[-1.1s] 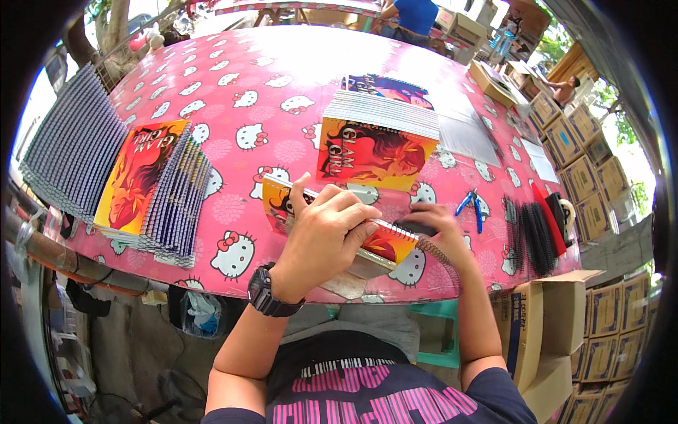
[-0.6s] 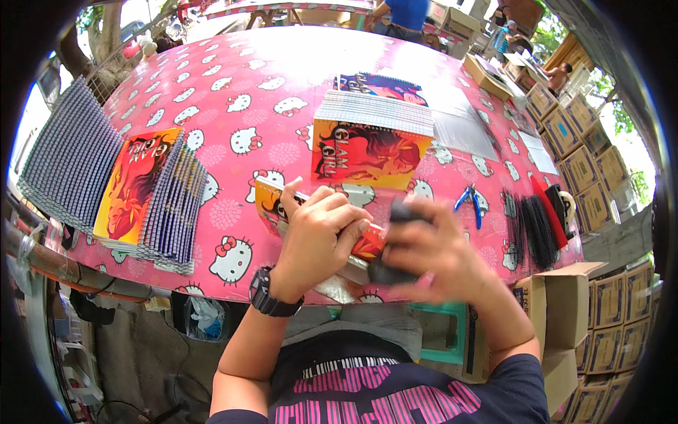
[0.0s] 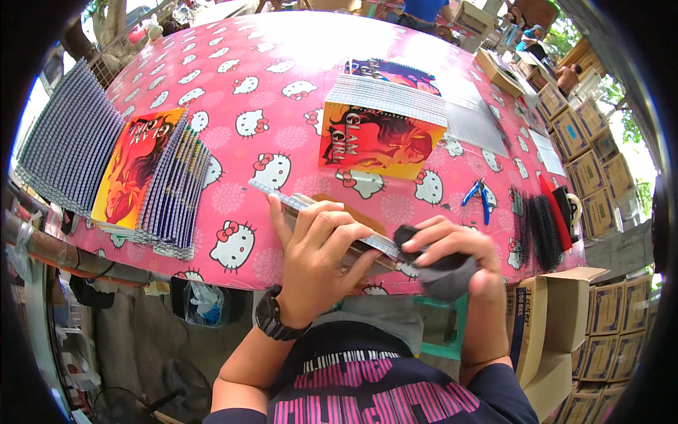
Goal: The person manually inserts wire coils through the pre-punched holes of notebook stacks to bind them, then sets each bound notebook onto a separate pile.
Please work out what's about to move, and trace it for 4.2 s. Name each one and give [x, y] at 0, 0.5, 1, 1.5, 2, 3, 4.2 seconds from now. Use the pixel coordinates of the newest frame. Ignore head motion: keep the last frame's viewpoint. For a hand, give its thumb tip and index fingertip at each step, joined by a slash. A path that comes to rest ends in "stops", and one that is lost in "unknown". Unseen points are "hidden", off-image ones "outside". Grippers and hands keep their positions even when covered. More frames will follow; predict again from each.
orange Glam Girl notebook: [337, 225] [335, 225] [339, 227] [345, 226] [347, 228] [351, 235] [359, 260]
black wire binding coil: [409, 270] [439, 275] [427, 267] [415, 253] [391, 242] [368, 228] [374, 251]
dark gray rubber pad: [439, 267] [415, 243] [389, 214] [381, 205] [368, 192] [345, 177] [362, 200]
left hand: [372, 252]/[364, 237] [376, 246]/[366, 204] [371, 246]/[340, 187] [321, 216]/[267, 176] [308, 207]/[271, 169] [301, 201]/[287, 170] [371, 250]/[351, 222]
right hand: [472, 272]/[426, 246] [429, 245]/[410, 225] [392, 227]/[388, 214] [393, 207]/[380, 204] [372, 208]/[367, 199] [345, 179]/[334, 174] [367, 267]/[362, 227]

